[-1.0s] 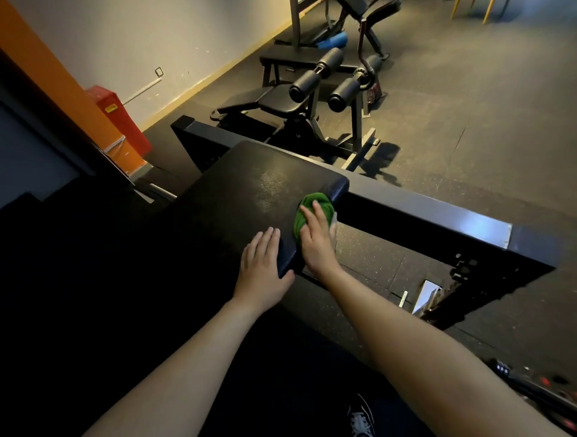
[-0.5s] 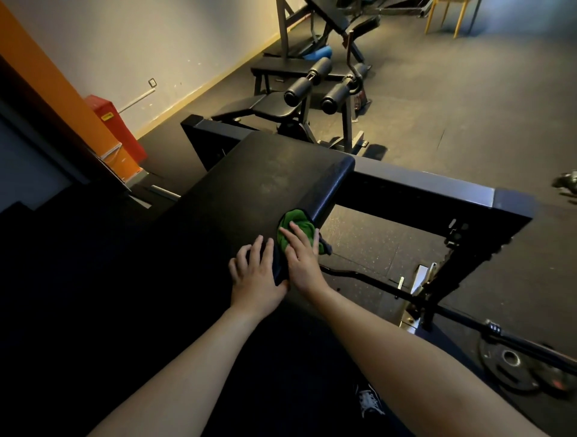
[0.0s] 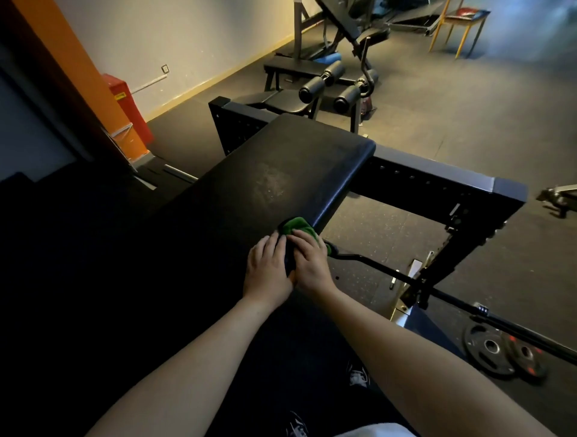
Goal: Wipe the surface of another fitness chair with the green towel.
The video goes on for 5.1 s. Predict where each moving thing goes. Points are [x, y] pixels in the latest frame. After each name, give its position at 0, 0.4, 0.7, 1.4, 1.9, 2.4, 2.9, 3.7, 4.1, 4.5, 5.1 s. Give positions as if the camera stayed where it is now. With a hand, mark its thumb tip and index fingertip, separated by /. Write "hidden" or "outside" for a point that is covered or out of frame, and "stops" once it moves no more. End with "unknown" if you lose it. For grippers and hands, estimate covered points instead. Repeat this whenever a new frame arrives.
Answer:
green towel: [299, 232] [341, 259] [446, 283] outside outside outside outside [520, 67] [471, 43] [438, 30] [393, 36]
left hand: [290, 266]/[281, 231] [335, 265]/[331, 240] [447, 288]/[442, 282] outside outside outside outside [500, 75]/[501, 68] [468, 46]/[462, 42] [435, 31]/[434, 35] [389, 40]/[389, 38]
right hand: [298, 246]/[289, 233] [341, 255]/[336, 237] [450, 284]/[456, 252] outside outside outside outside [533, 50]/[521, 44] [481, 31]/[470, 32] [442, 19]/[436, 24] [392, 28]/[389, 31]

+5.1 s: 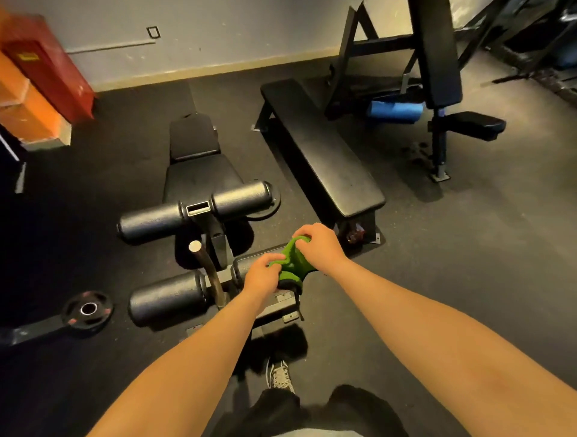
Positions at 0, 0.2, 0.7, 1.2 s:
green towel: [294, 261] [285, 251] [273, 253] [261, 259]
left hand: [276, 265]/[284, 256] [281, 234]/[287, 236] [258, 243]/[254, 242] [255, 261]/[248, 249]
right hand: [300, 241]/[293, 241] [284, 245]/[280, 245] [277, 242]/[268, 240] [265, 252]/[257, 251]

